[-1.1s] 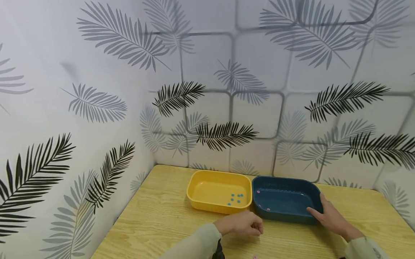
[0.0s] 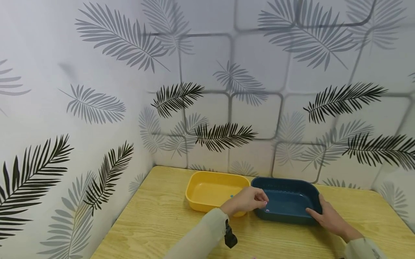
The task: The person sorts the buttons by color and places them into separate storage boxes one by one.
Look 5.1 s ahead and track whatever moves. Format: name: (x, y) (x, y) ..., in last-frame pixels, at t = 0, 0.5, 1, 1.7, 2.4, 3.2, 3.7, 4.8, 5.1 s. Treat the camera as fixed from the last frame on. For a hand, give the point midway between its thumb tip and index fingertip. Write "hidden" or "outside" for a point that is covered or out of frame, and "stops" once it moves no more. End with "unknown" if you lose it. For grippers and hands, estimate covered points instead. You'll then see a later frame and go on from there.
small pink button: (267, 202) (263, 198) (262, 195) (259, 203) stops
left hand: (263, 198) (261, 193) (260, 190) (259, 187) (260, 202) (251, 242) (255, 249) (252, 247) (252, 247)

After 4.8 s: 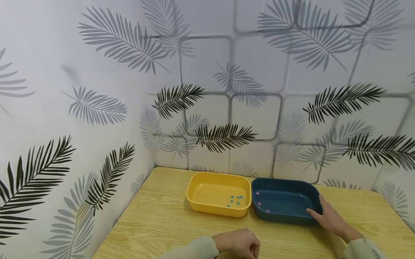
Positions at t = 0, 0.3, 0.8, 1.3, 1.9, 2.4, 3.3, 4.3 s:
left hand: (252, 248) (252, 248) (254, 242) (262, 223) (267, 199) (266, 194) (265, 192) (265, 191)

